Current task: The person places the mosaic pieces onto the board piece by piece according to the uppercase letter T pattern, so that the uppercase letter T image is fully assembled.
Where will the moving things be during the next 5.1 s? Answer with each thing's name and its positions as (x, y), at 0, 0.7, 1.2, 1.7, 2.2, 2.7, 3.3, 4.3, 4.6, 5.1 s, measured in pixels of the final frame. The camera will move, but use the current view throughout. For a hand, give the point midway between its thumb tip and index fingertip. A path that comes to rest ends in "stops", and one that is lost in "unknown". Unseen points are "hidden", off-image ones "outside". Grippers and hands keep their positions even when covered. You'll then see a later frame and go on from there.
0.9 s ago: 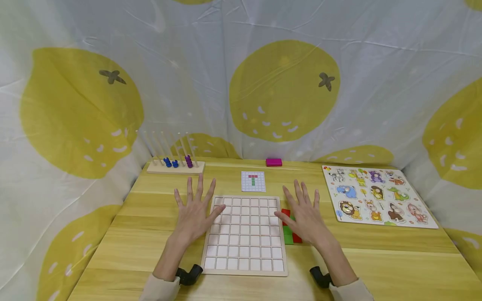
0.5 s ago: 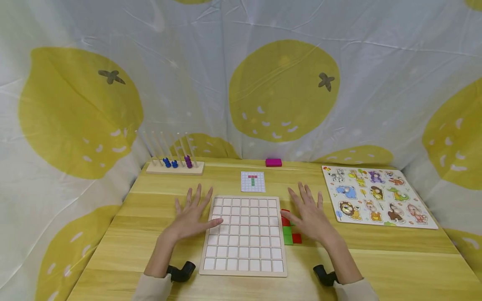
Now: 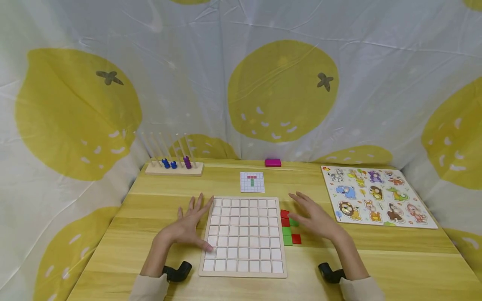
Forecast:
right hand: (285, 205) (290, 217) (285, 215) (282, 213) (282, 211) (282, 212) (282, 212) (283, 213) (282, 211) (280, 209)

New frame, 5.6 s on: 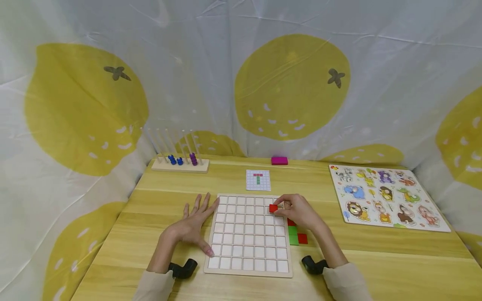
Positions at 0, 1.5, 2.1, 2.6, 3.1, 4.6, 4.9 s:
red square mosaic tile: (273, 208) (260, 210) stops
right hand: (269, 210) (256, 211) (256, 212) (280, 212) (295, 229) (301, 240) (301, 236)

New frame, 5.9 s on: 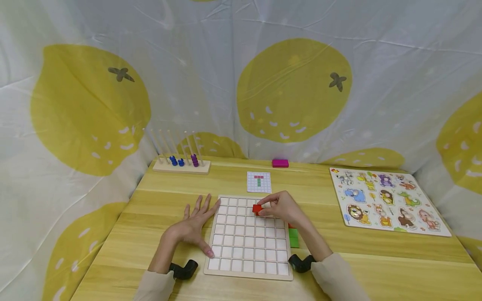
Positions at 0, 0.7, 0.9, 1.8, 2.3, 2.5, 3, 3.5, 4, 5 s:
right hand: (254, 211) (248, 212) (248, 213) (247, 214) (269, 211) (282, 215) (289, 223) (293, 219) stops

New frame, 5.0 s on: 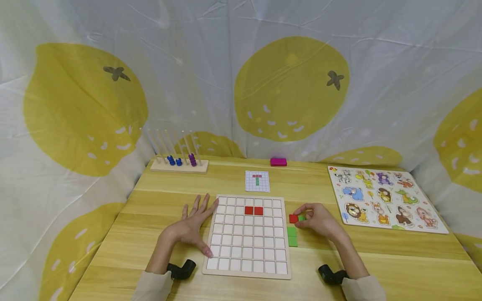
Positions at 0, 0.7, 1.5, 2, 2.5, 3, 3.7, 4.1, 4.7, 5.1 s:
red square mosaic tile: (294, 218) (256, 209) (241, 209) stops
right hand: (291, 220) (253, 211) (236, 212) (237, 212) (237, 212) (236, 212) (280, 212) (298, 217) (299, 222) (300, 223)

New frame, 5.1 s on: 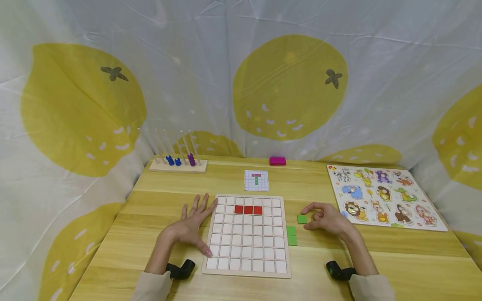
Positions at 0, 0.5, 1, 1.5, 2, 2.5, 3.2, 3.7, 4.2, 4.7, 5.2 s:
green square mosaic tile: (302, 219) (302, 220) (302, 215) (278, 214) (254, 219) (250, 219) stops
right hand: (299, 222) (299, 222) (299, 217) (275, 217) (251, 222) (246, 221) (246, 222) (246, 222) (244, 222) (253, 216) (288, 220)

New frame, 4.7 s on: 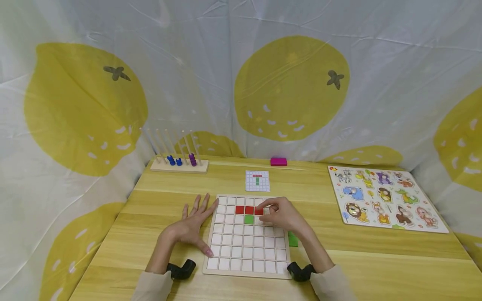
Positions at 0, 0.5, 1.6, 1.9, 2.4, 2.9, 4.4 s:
green square mosaic tile: (292, 231) (292, 231) (291, 230) (292, 230) (297, 223) (297, 223) (258, 223)
right hand: (254, 216) (289, 220) (290, 229) (290, 228) (296, 223) (294, 226) (254, 226)

